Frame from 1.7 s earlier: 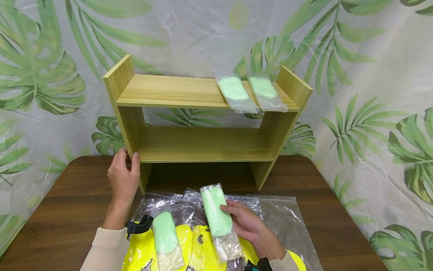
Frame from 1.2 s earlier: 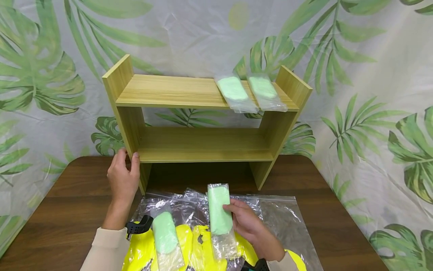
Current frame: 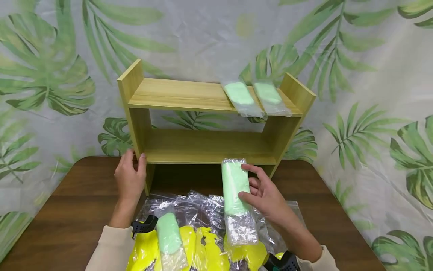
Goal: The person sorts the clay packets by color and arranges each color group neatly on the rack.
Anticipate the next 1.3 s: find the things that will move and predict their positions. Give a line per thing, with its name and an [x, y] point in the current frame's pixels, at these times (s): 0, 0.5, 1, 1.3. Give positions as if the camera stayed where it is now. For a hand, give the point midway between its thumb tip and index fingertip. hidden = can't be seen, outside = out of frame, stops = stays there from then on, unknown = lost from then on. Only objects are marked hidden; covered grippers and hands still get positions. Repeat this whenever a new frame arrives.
green clay packet: [237, 197] [252, 183] [253, 132] [246, 99]
right hand: [244, 180] [257, 160] [256, 110] [248, 81]

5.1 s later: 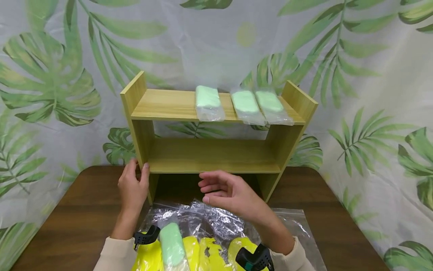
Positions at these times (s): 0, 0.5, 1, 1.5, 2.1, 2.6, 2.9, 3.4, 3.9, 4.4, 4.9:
green clay packet: [173, 247] [173, 247] [173, 247] [171, 248] [173, 247] [177, 241] [179, 239] [183, 232] [188, 224] [191, 219] [197, 216]
right hand: [205, 186] [186, 210] [180, 227] [177, 231] [177, 236] [181, 229] [183, 225] [189, 214] [194, 204] [201, 195] [205, 191]

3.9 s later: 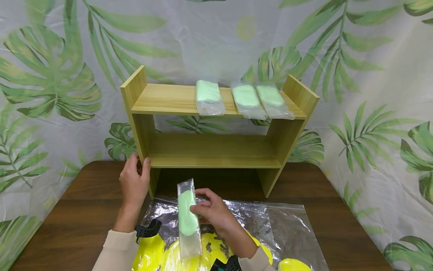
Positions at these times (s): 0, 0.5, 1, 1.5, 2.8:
green clay packet: [188, 218] [191, 213] [197, 209] [202, 188] [174, 91]
right hand: [195, 199] [202, 190] [205, 186] [210, 171] [182, 77]

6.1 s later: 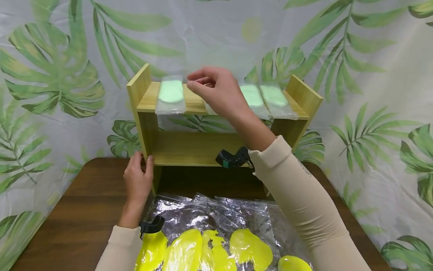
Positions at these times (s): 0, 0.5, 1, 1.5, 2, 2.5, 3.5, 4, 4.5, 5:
yellow clay in clear zip bag: [292, 258] [292, 258] [292, 258] [292, 258] [292, 258] [292, 258] [294, 258] [300, 257] [307, 256] [308, 255]
right hand: [191, 85] [239, 132] [278, 174] [303, 201] [319, 224] [328, 251] outside unknown

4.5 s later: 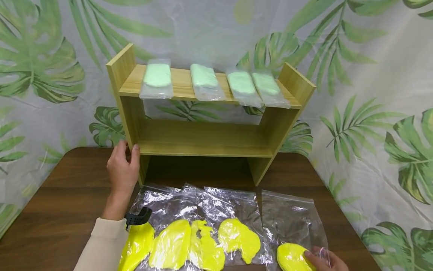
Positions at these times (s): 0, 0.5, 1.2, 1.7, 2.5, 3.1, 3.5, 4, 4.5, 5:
yellow clay in clear zip bag: [294, 245] [296, 244] [301, 238] [297, 228] [283, 204] [258, 172] [245, 157] [242, 156] [239, 152] [236, 147]
right hand: [310, 250] [303, 249] [312, 233] [311, 222] [304, 192] [282, 156] [265, 145] [259, 148] [254, 151] [252, 148]

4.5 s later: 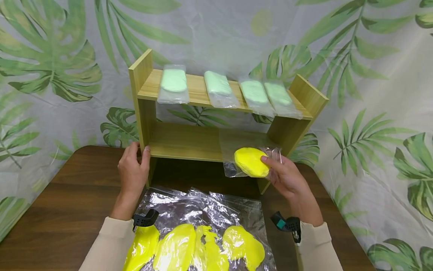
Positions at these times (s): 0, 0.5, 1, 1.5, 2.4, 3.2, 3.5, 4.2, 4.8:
yellow clay in clear zip bag: [250, 159] [247, 154] [249, 147] [252, 144] stops
right hand: [263, 158] [261, 155] [261, 144] [271, 135] [265, 138] [267, 141] [266, 142] [274, 151] [283, 184]

